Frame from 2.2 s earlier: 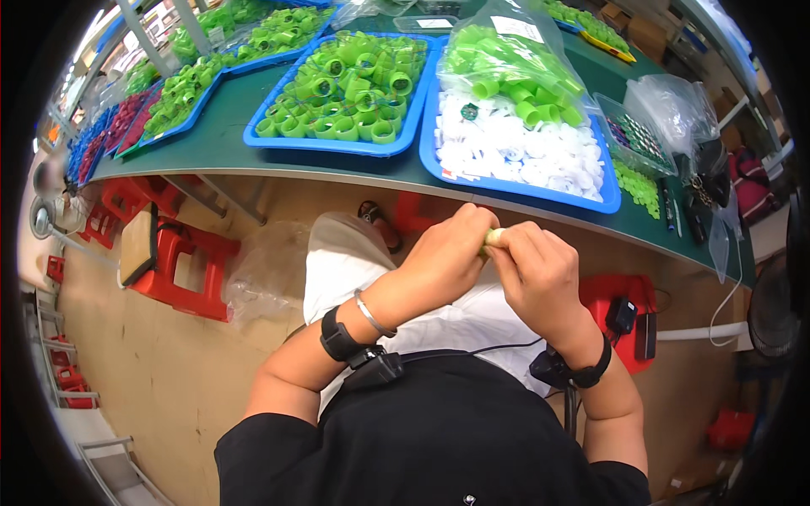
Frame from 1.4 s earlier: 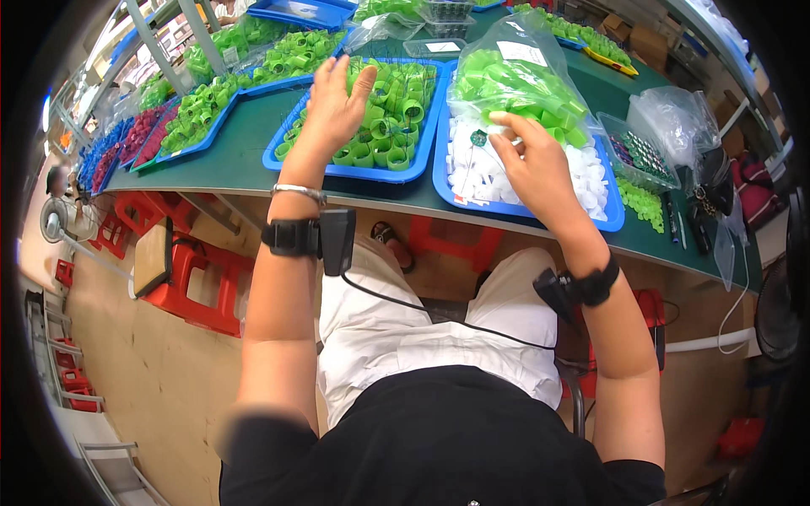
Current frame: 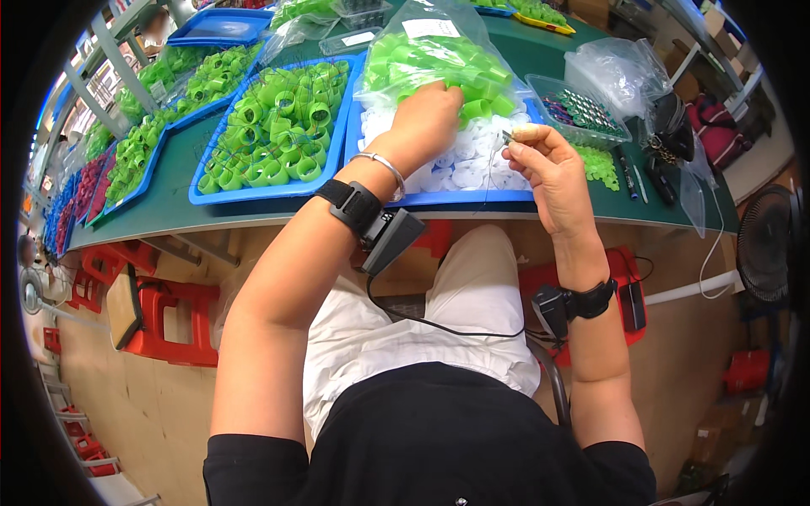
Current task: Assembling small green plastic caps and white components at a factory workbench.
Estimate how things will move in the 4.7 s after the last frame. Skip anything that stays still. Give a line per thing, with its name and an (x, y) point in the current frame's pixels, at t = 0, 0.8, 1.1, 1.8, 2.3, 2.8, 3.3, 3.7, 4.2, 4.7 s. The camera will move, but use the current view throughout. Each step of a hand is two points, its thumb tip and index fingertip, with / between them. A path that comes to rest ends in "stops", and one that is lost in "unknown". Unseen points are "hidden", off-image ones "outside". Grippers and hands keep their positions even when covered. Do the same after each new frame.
round circuit board on white holder: (508, 138) (513, 141) (471, 215) hidden hidden hidden hidden hidden hidden hidden
green plastic cap: hidden (461, 100) (451, 201) (474, 284) (479, 278) (470, 283) (465, 281) (462, 285) (458, 278) (466, 290)
left hand: (457, 121)/(455, 104) (482, 116)/(457, 89) (469, 219)/(463, 173) (481, 303)/(480, 264) (493, 303)/(477, 257) (482, 299)/(468, 263) (475, 298)/(465, 268) (469, 297)/(461, 270) (469, 292)/(459, 263) (478, 304)/(469, 275)
right hand: (515, 147)/(515, 135) (523, 145)/(517, 131) (489, 217)/(484, 206) (484, 275)/(461, 252) (483, 275)/(476, 244) (491, 272)/(468, 246) (485, 277)/(463, 249) (480, 279)/(462, 254) (478, 272)/(464, 266) (483, 279)/(470, 290)

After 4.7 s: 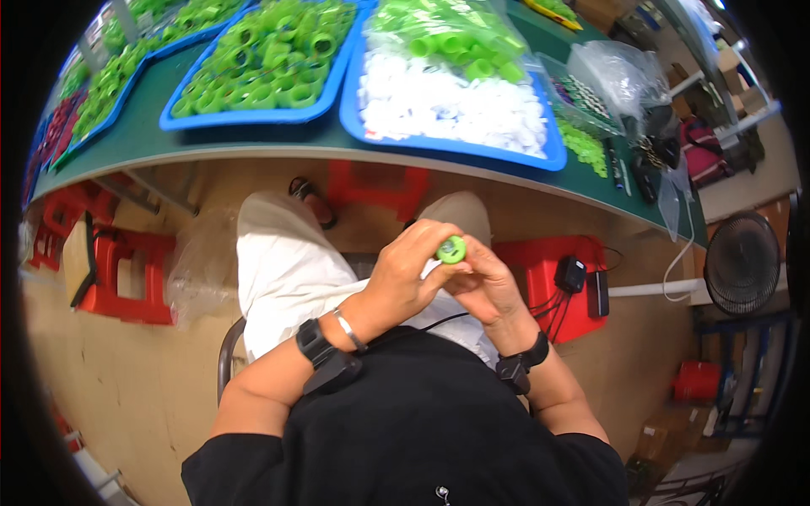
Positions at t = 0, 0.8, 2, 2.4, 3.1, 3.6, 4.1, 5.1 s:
green plastic cap: (451, 249) (440, 226) (439, 239) (442, 244) (444, 247) (445, 254) (449, 253) (448, 261)
left hand: (462, 265)/(457, 234) (454, 232)/(452, 224) (447, 260)/(448, 227) (450, 265)/(452, 230) (450, 267)/(457, 234) (457, 275)/(460, 245) (458, 274)/(465, 244) (452, 277)/(461, 245)
right hand: (469, 240)/(453, 250) (570, 149)/(571, 145) (461, 226)/(454, 231) (457, 233)/(456, 237) (458, 231)/(455, 234) (464, 247)/(455, 234) (470, 251)/(466, 238) (461, 250)/(464, 246)

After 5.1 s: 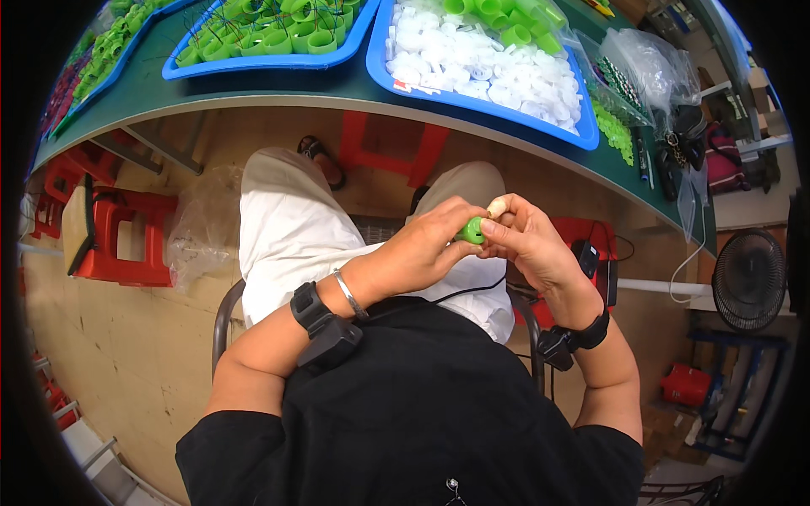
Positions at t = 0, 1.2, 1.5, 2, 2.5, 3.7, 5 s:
green plastic cap: (472, 230) (462, 237) (459, 244) (433, 33) hidden hidden hidden
left hand: (474, 247)/(488, 214) (463, 252)/(467, 228) (462, 259)/(467, 236) (420, 54)/(438, 8) outside outside (466, 71)/(471, 52)
right hand: (488, 220)/(490, 216) (476, 235)/(480, 231) (482, 242)/(481, 239) (491, 149)/(487, 141) (499, 158)/(497, 148) (504, 151)/(502, 141) (612, 81)/(615, 84)

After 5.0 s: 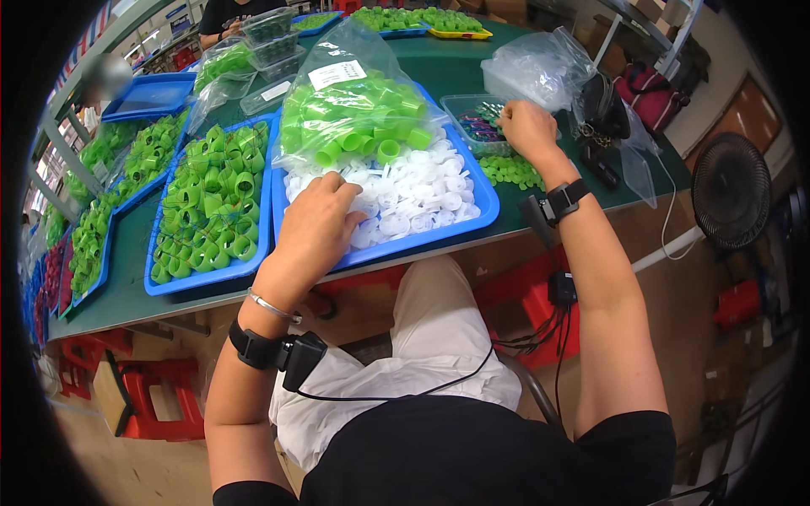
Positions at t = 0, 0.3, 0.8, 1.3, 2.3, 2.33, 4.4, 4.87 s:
strip of wired circuit boards: hidden (512, 78) (455, 205) (426, 301) (457, 306) (460, 299) (433, 302) (430, 302)
white plastic disc: hidden hidden hidden (399, 315) (413, 340) (409, 338) (415, 309) (411, 310)
left hand: (359, 215)/(356, 195) (359, 210)/(359, 194) (381, 210)/(392, 199) (397, 295)/(402, 296) (410, 327)/(424, 337) (406, 323)/(419, 329) (406, 312)/(418, 300) (412, 314)/(419, 299)
right hand: (503, 119)/(508, 119) (521, 97)/(519, 96) (477, 214)/(458, 195) (467, 305)/(441, 281) (460, 319)/(454, 292) (466, 310)/(461, 285) (457, 286)/(448, 279) (454, 287)/(449, 278)

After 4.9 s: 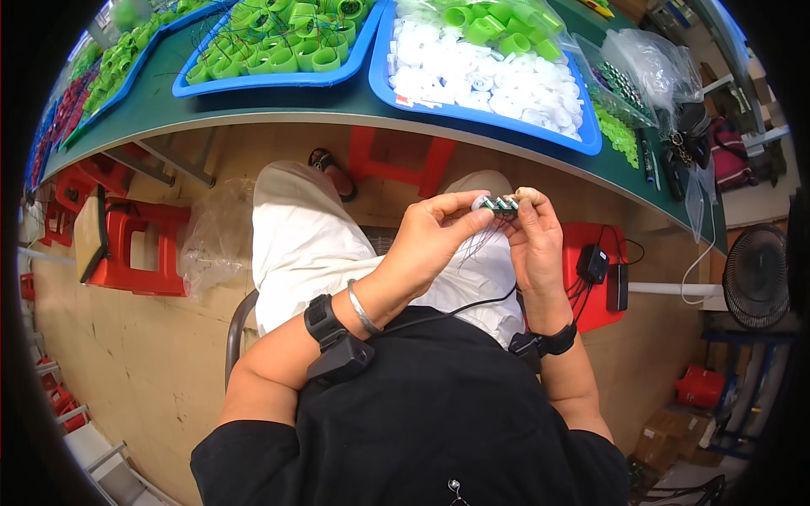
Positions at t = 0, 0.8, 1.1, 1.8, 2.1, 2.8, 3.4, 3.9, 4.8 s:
strip of wired circuit boards: (499, 205) (523, 214) (553, 184) (566, 191) (542, 191) (523, 193) (528, 213) (557, 196) (544, 194)
white plastic disc: (480, 204) (480, 117) hidden hidden hidden hidden hidden hidden hidden
round wired circuit board: hidden (488, 118) (457, 37) (477, 72) stops
white plastic disc: hidden hidden hidden (533, 139) (527, 181) (506, 190) (505, 198) (466, 47) hidden
round wired circuit board: hidden hidden hidden hidden hidden hidden (512, 203) (472, 51) (448, 35)
left hand: (483, 207)/(489, 197) (485, 123)/(488, 113) (456, 46)/(453, 30) (526, 120)/(527, 123) (522, 182)/(525, 173) (518, 198)/(516, 184) (505, 205)/(514, 193) (467, 60)/(470, 40) (519, 177)/(524, 162)
right hand: (526, 201)/(523, 192) (516, 229)/(541, 219) (553, 198)/(561, 176) (568, 198)/(568, 177) (545, 199)/(549, 177) (523, 201)/(524, 185) (525, 216)/(531, 198) (563, 205)/(558, 177) (552, 199)/(550, 178)

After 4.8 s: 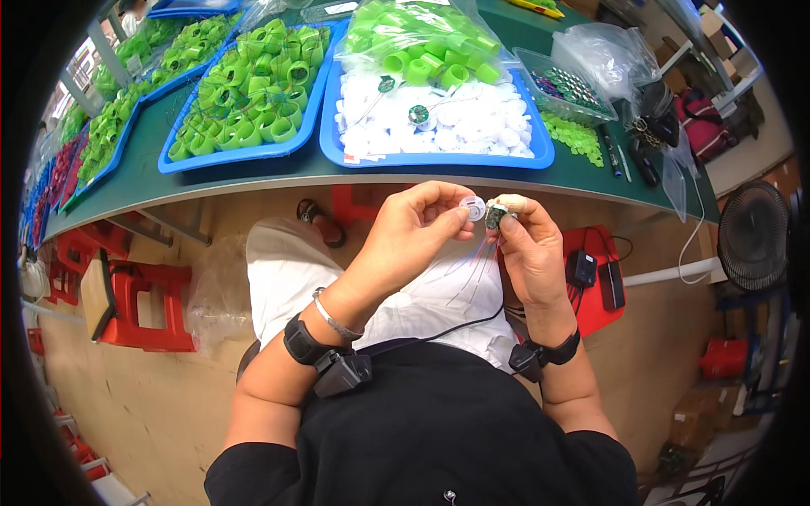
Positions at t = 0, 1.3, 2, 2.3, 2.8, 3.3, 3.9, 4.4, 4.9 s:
strip of wired circuit boards: (497, 218) (483, 222) (476, 227) (486, 227) (480, 226) (478, 231) (504, 219) (509, 214) (483, 235)
white plastic disc: (472, 207) (473, 216) (459, 224) (473, 223) (470, 222) (454, 227) (378, 85) hidden hidden
round wired circuit board: hidden hidden hidden hidden hidden (462, 227) (386, 85) stops
left hand: (467, 208)/(473, 192) (467, 222)/(472, 209) (468, 231)/(468, 215) (464, 226)/(472, 213) (463, 226)/(471, 214) (461, 235)/(463, 221) (378, 97)/(382, 77) (447, 136)/(444, 127) (464, 222)/(470, 200)
right hand: (506, 221)/(501, 201) (490, 226)/(488, 211) (480, 231)/(480, 218) (487, 231)/(486, 213) (486, 228)/(485, 211) (476, 232)/(476, 216) (501, 224)/(493, 202) (507, 221)/(500, 195) (492, 235)/(484, 216)

